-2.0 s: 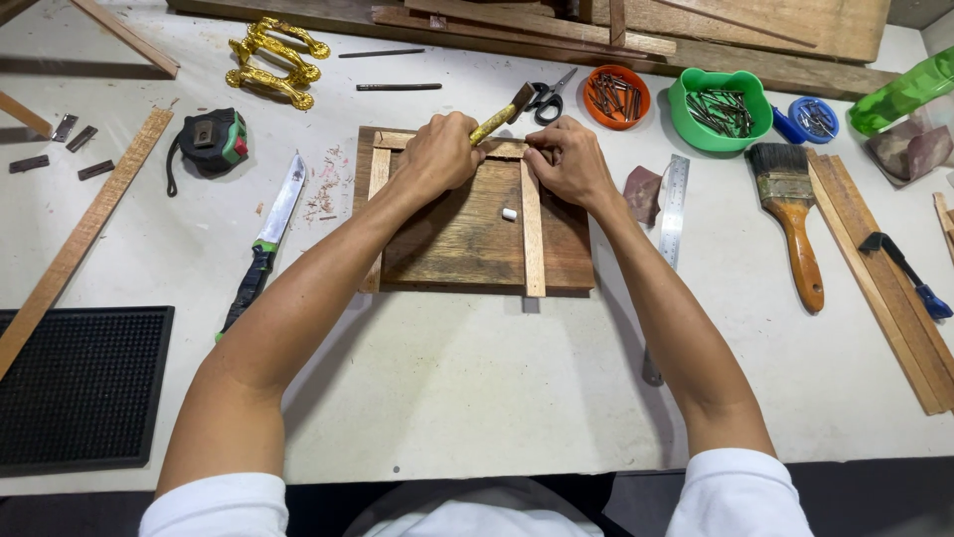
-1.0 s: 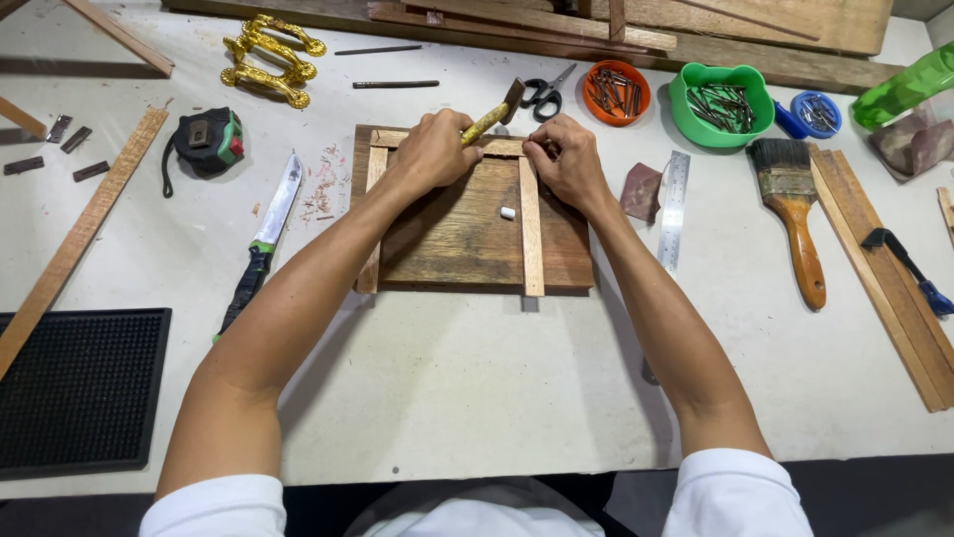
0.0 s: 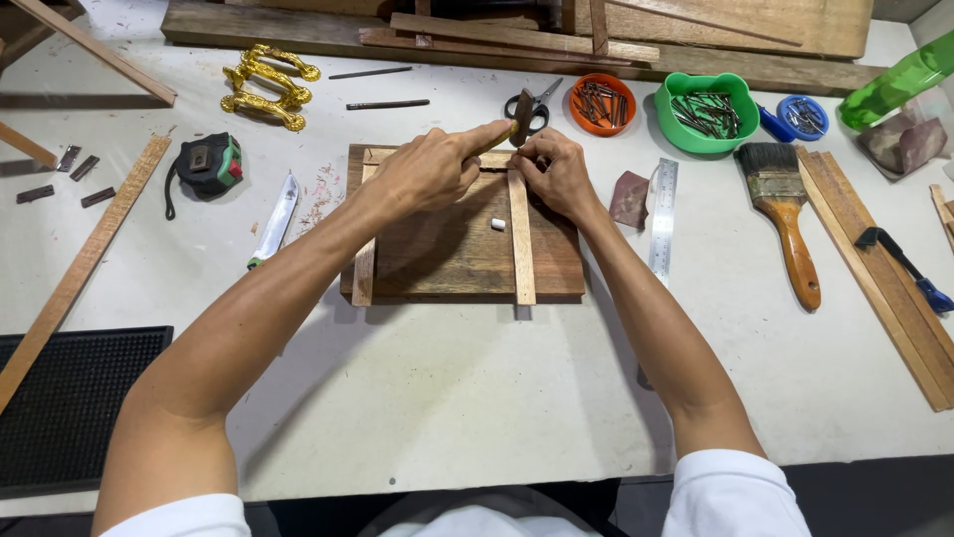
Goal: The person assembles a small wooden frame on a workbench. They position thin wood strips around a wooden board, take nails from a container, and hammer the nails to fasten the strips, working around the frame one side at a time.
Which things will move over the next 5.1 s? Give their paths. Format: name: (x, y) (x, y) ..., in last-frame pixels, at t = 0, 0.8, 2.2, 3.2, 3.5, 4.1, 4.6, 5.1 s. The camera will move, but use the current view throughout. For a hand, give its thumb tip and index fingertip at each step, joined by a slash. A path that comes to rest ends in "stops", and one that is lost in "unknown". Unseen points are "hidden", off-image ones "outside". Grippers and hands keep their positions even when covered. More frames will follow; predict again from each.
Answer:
hammer with yellow and black handle: (480, 145) (476, 148) (479, 149) (487, 153) (487, 145) (487, 154) (481, 147) (429, 146)
left hand: (471, 163)/(503, 123) (463, 167)/(499, 123) (468, 171)/(499, 126) (477, 175)/(505, 127) (481, 166)/(507, 114) (485, 171)/(507, 127) (488, 172)/(500, 123) (418, 179)/(452, 121)
right hand: (516, 158)/(516, 158) (514, 158)/(515, 159) (515, 157)/(515, 157) (519, 154)/(519, 155) (516, 154)/(516, 154) (521, 153)/(517, 152) (515, 154)/(513, 153) (485, 134)/(485, 93)

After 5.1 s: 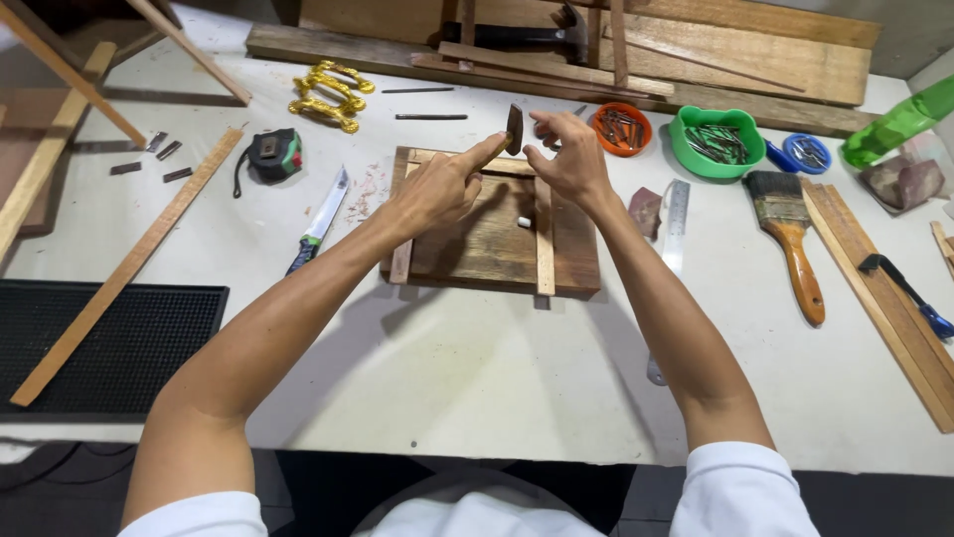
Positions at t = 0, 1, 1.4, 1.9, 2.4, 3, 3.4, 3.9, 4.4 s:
hammer with yellow and black handle: (475, 160) (228, 252) (241, 250) (241, 235) (233, 236) (229, 282) stops
three-sided wooden frame: (477, 163) (477, 163) (477, 163) (477, 163) (477, 163) (477, 163) (477, 163) (503, 164) (514, 173)
left hand: (469, 181)/(502, 133) (212, 272)/(201, 242) (211, 270)/(210, 251) (217, 259)/(206, 242) (259, 261)/(238, 232) (440, 268)/(434, 249) (469, 250)/(464, 226) (462, 167)/(457, 160) (471, 167)/(460, 173)
right hand: (528, 148)/(531, 114) (258, 236)/(256, 221) (256, 234)/(253, 216) (254, 229)/(257, 212) (308, 234)/(289, 210) (500, 252)/(491, 229) (531, 218)/(526, 197) (548, 178)/(545, 153) (554, 178)/(555, 169)

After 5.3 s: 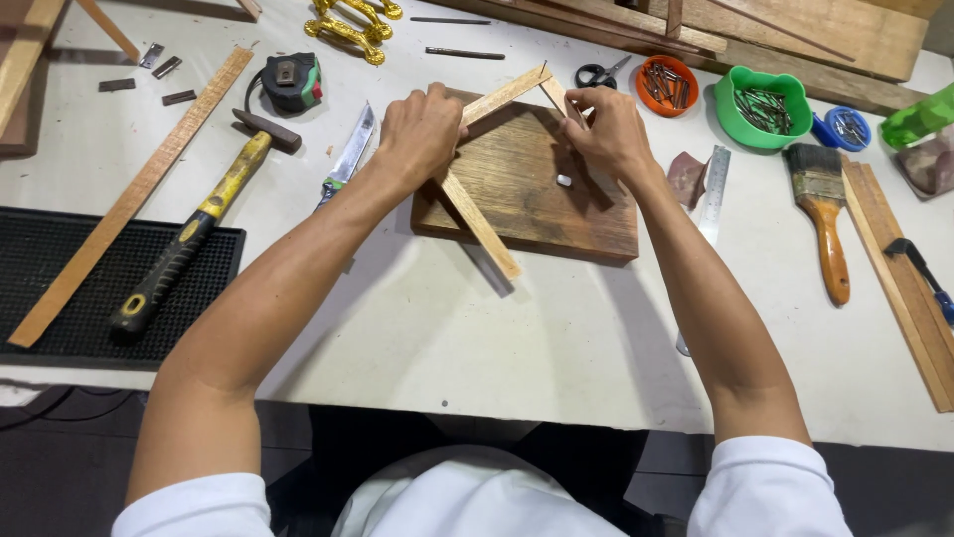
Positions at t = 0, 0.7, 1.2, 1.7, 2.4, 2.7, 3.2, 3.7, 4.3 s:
three-sided wooden frame: (493, 101) (461, 131) (463, 136) (461, 145) (458, 158) stops
left hand: (465, 136)/(444, 128) (429, 162)/(420, 165) (444, 169)/(441, 173) (454, 187)/(447, 187) (550, 259)/(538, 247) (554, 255)/(542, 246) (567, 236)/(541, 219) (562, 111)/(565, 96) (548, 111)/(546, 116)
right hand: (567, 125)/(568, 99) (538, 133)/(538, 123) (561, 144)/(562, 126) (560, 141)/(559, 124) (611, 185)/(607, 177) (620, 203)/(615, 196) (613, 190)/(611, 182) (613, 134)/(618, 120) (610, 132)/(609, 129)

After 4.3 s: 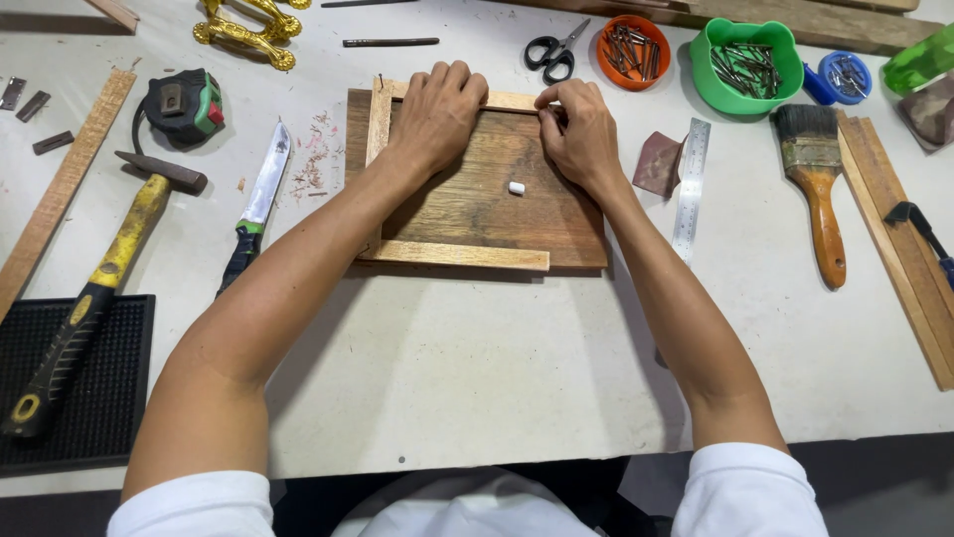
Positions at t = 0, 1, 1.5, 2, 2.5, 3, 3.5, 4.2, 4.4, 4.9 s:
left hand: (472, 93)/(471, 97) (506, 146)/(477, 140) (714, 234)/(714, 219) (878, 345)/(889, 327) outside outside outside outside outside outside
right hand: (544, 111)/(543, 108) (567, 164)/(574, 161) (752, 261)/(759, 249) (946, 377)/outside outside outside outside outside outside outside

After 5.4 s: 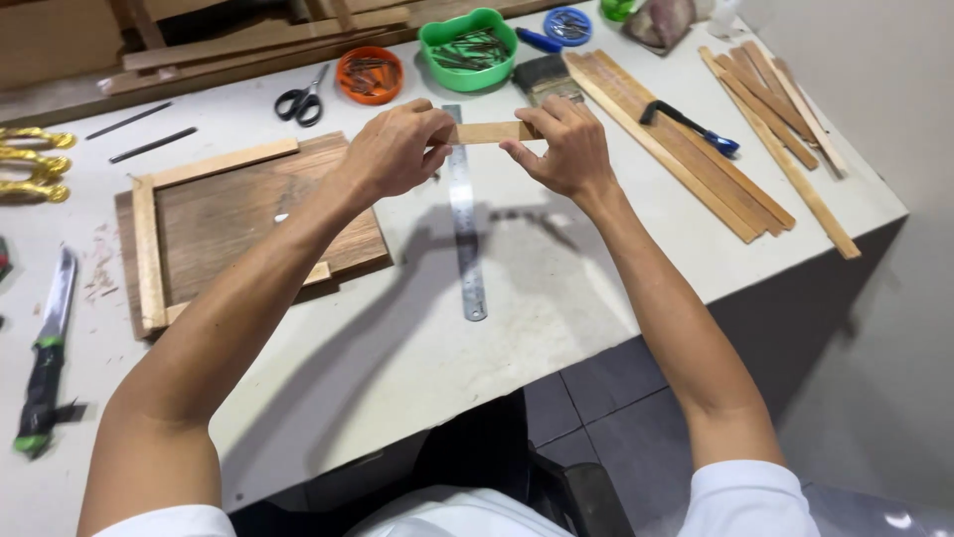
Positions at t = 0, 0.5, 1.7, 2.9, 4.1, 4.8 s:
short pale wood strip: (483, 133) (281, 146) (257, 160) (314, 229) (323, 206) (335, 203)
left hand: (446, 151)/(441, 141) (219, 192)/(203, 190) (162, 223)/(198, 244) (273, 249)/(279, 251) (305, 213)/(296, 203) (323, 202)/(305, 198)
right hand: (500, 146)/(522, 119) (272, 160)/(290, 122) (233, 136)/(244, 124) (318, 166)/(325, 171) (336, 215)/(327, 192) (331, 195)/(314, 180)

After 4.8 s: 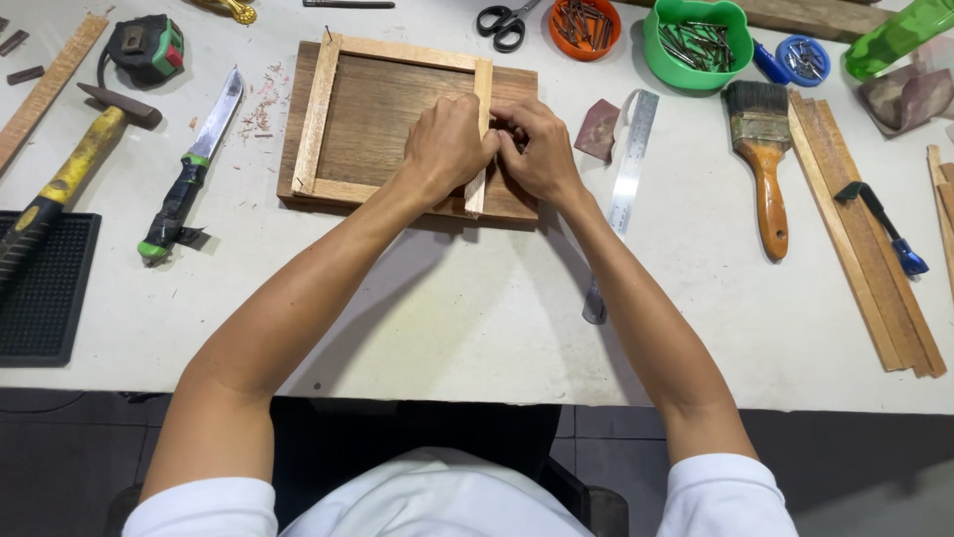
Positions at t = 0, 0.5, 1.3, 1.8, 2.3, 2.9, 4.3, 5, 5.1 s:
left hand: (490, 136)/(472, 124) (481, 160)/(469, 150) (469, 234)/(472, 200) (469, 232)/(470, 199) (476, 209)/(465, 182) (468, 66)/(467, 38) (475, 66)/(476, 55) (472, 68)/(472, 58) (468, 71)/(469, 62)
right hand: (500, 133)/(492, 110) (497, 148)/(493, 120) (469, 158)/(485, 128) (470, 158)/(486, 128) (482, 133)/(490, 103) (476, 88)/(510, 72) (473, 88)/(494, 68) (476, 85)/(491, 79) (478, 92)/(491, 78)

